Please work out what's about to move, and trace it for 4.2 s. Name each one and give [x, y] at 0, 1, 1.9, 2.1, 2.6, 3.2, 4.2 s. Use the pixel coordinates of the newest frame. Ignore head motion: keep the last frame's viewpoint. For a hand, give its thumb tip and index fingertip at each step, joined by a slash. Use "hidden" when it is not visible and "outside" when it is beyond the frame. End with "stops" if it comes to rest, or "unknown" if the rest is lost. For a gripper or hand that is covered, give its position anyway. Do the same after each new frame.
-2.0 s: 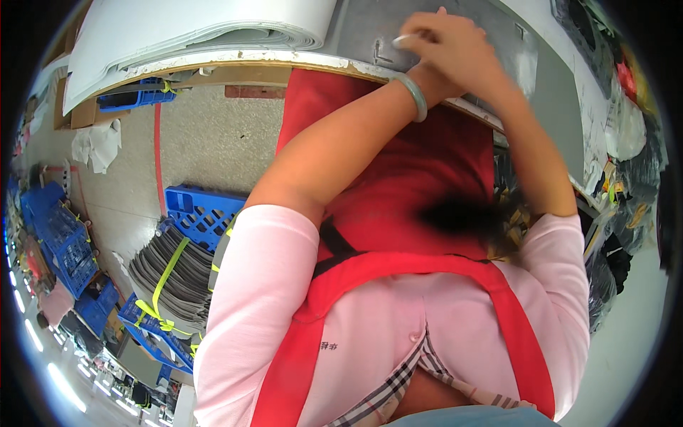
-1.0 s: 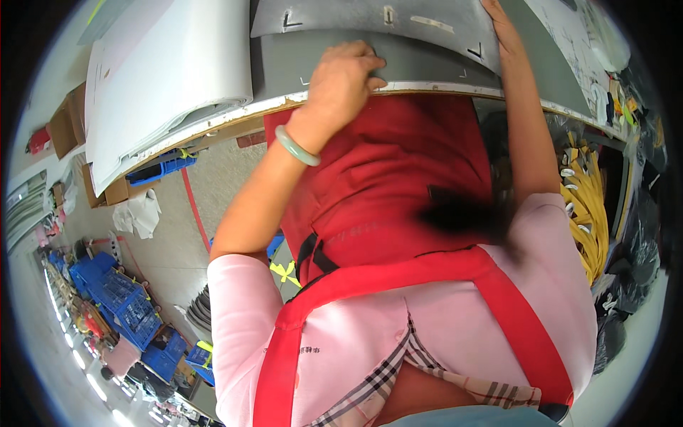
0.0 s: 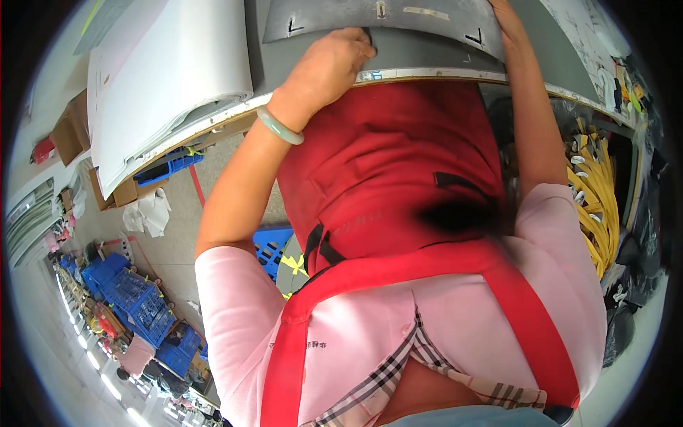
gray marking template: [384, 11] [382, 10] outside outside [424, 4] [442, 8] [378, 28]
gray fabric sheet with white backing: [416, 51] [413, 50] [443, 50] [383, 52] [290, 55] [179, 73] [179, 68]
left hand: [368, 63]/[371, 51] [364, 61]/[363, 52] [416, 63]/[442, 51] [488, 58]/[500, 49] outside [107, 135]/[115, 145] [318, 81]/[313, 68]
right hand: outside outside outside outside [526, 26]/[515, 17] [541, 30]/[525, 21] outside

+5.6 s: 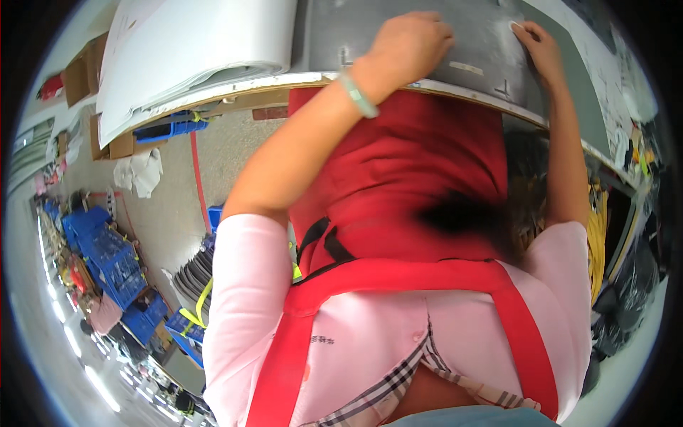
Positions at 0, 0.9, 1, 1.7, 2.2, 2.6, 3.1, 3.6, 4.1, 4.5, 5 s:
white tailor's chalk: [514, 25] [519, 78] [508, 88] [507, 17] [502, 10] [498, 5] outside outside [368, 5] [355, 49] [353, 56]
left hand: [451, 44]/[440, 41] [450, 37]/[451, 25] [451, 37]/[452, 24] [448, 40]/[453, 24] [448, 42]/[454, 25] [449, 41]/[455, 25] [457, 43]/[457, 24] stops
right hand: [511, 25]/[512, 28] [500, 89]/[502, 85] [509, 90]/[512, 88] [510, 19]/[514, 22] outside [498, 2]/[502, 5] outside outside outside/[369, 1] [356, 54]/[362, 53] [356, 61]/[356, 49]

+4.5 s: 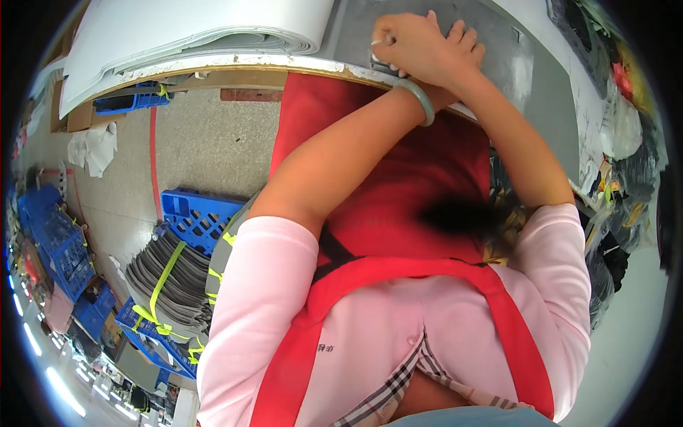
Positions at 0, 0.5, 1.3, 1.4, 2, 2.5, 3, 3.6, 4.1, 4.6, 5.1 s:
gray marking template: [443, 45] [443, 45] [441, 39] [436, 34] [449, 32] [443, 34] [478, 39] [490, 59] [487, 62] [456, 46] [455, 57]
white tailor's chalk: [376, 47] [373, 53] [536, 59] [517, 52] hidden hidden hidden hidden [557, 118] [533, 64] hidden
gray fabric sheet with white backing: [555, 112] [555, 112] [555, 112] [555, 112] [461, 92] [458, 91] [403, 65] [347, 19] outside outside outside
left hand: [474, 72]/[478, 43] [475, 67]/[480, 44] [471, 59]/[477, 45] [477, 66]/[488, 55] [442, 95]/[446, 82] [431, 88]/[449, 83] [499, 111]/[518, 105] [509, 41]/[501, 18] [93, 26]/[86, 39] outside [379, 72]/[383, 56]
right hand: [376, 52]/[382, 52] [376, 60]/[376, 47] [541, 64]/[535, 62] [522, 56]/[516, 51] [536, 55]/[525, 41] [534, 56]/[523, 45] [555, 68]/[548, 58] [557, 126]/[544, 108] [557, 119]/[545, 104] [535, 69]/[528, 63] [526, 60]/[525, 65]

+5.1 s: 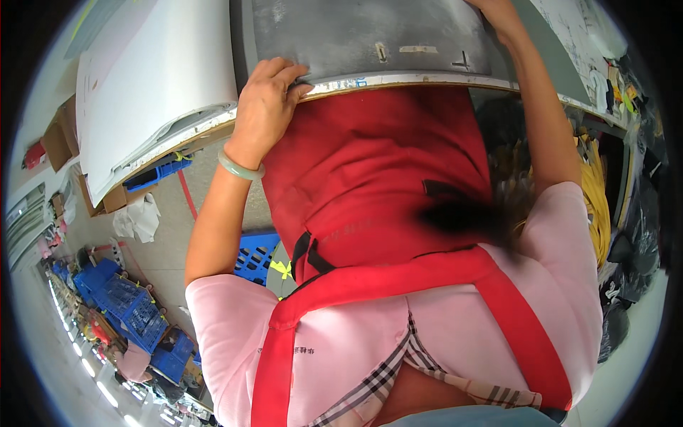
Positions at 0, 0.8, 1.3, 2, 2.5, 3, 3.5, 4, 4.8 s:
gray marking template: [376, 30] [362, 33] [358, 30] [369, 28] [358, 25] stops
white tailor's chalk: hidden hidden hidden outside [451, 35] [472, 43] [463, 54] outside outside
left hand: [307, 86]/[303, 70] [302, 86]/[296, 78] [300, 87]/[295, 79] [385, 44]/[381, 36] [387, 27]/[385, 13] unknown
right hand: outside outside outside outside [455, 36]/[453, 32] [455, 62]/[456, 56] [460, 53]/[462, 49] outside outside

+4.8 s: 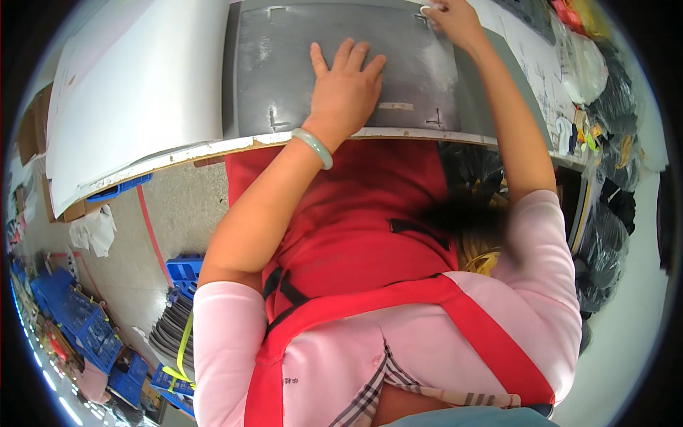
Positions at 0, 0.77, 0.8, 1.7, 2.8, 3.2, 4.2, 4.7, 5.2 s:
gray marking template: [347, 66] [347, 66] [347, 66] [347, 66] [347, 66] [347, 66] [368, 50] [392, 46] [379, 55]
white tailor's chalk: [426, 11] hidden hidden [281, 101] [445, 40] [445, 35] hidden hidden hidden
gray fabric sheet with white backing: [518, 85] [518, 85] [518, 85] [518, 85] [518, 85] [518, 85] [390, 104] [328, 107] [524, 73]
left hand: [377, 76]/[380, 57] [386, 78]/[388, 55] [386, 78]/[388, 56] [391, 84]/[390, 56] [390, 72]/[387, 53] [378, 72]/[378, 54] [351, 122]/[360, 106] [460, 90]/[461, 85] [417, 30]/[413, 38]
right hand: [424, 10]/[425, 12] outside outside [280, 102]/[288, 98] [440, 38]/[444, 34] [443, 33]/[446, 32] [460, 33]/[448, 23] [500, 45]/[485, 29] [489, 77]/[478, 64]

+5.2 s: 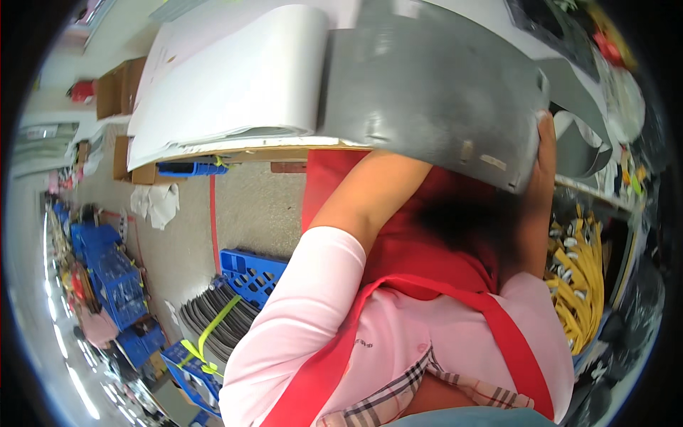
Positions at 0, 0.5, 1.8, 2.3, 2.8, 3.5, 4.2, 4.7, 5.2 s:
gray marking template: [448, 91] [469, 100] [426, 103] stops
white tailor's chalk: hidden [553, 127] hidden hidden hidden [506, 79] [512, 134] [499, 142] [504, 129]
gray fabric sheet with white backing: [571, 112] [237, 73] [255, 79] stops
left hand: [479, 71]/[476, 77] [155, 85]/[162, 90] [368, 136]/[370, 124] [370, 136]/[369, 127] [368, 136]/[369, 128] [450, 121]/[449, 117] [453, 106]/[456, 93] stops
right hand: [539, 115]/[531, 104] [552, 128]/[537, 117] [502, 80]/[505, 84] [500, 76]/[502, 81] [499, 78]/[502, 83] [504, 80]/[505, 80] [494, 145]/[494, 142] [498, 144]/[502, 140] [503, 129]/[504, 126]

